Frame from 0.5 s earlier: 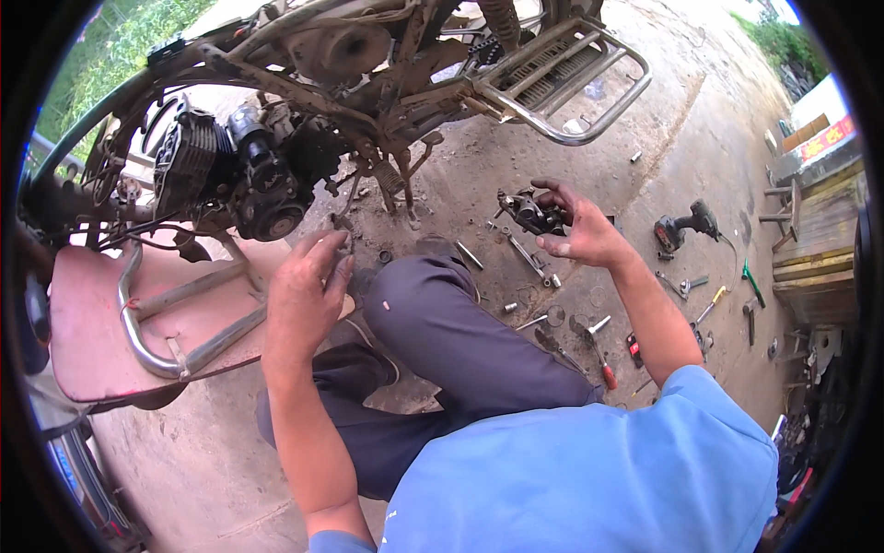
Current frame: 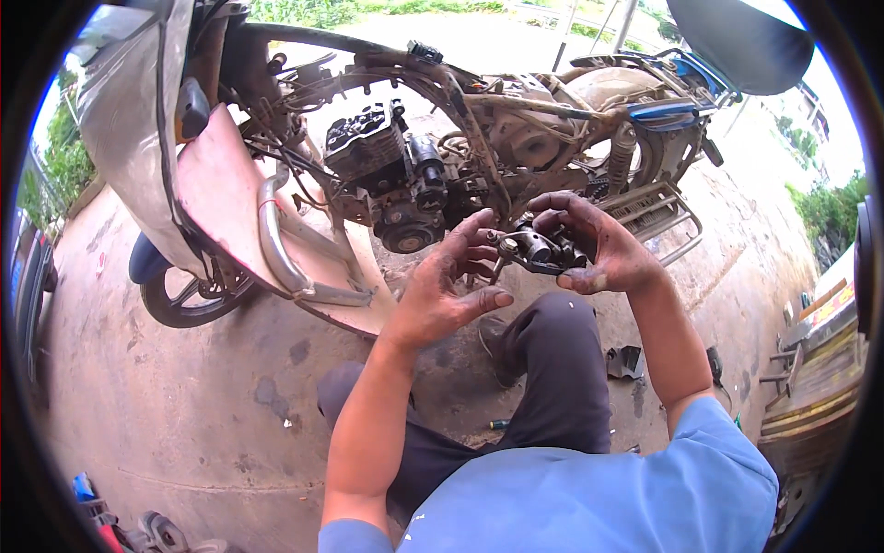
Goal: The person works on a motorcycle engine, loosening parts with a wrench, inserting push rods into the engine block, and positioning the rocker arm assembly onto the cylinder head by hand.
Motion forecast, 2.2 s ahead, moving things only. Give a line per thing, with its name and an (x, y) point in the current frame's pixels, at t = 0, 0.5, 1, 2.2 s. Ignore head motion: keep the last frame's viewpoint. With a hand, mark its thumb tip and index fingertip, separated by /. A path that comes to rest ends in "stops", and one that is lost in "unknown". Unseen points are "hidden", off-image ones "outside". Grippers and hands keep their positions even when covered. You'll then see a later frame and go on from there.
black metal rocker arm assembly: (539, 250) (461, 252) (464, 258) (409, 180)
left hand: (513, 301)/(488, 213) (471, 296)/(431, 213) (462, 292)/(445, 238) (397, 207)/(393, 174)
right hand: (561, 291)/(534, 204) (490, 284)/(456, 203) (485, 281)/(453, 216) (420, 204)/(410, 148)

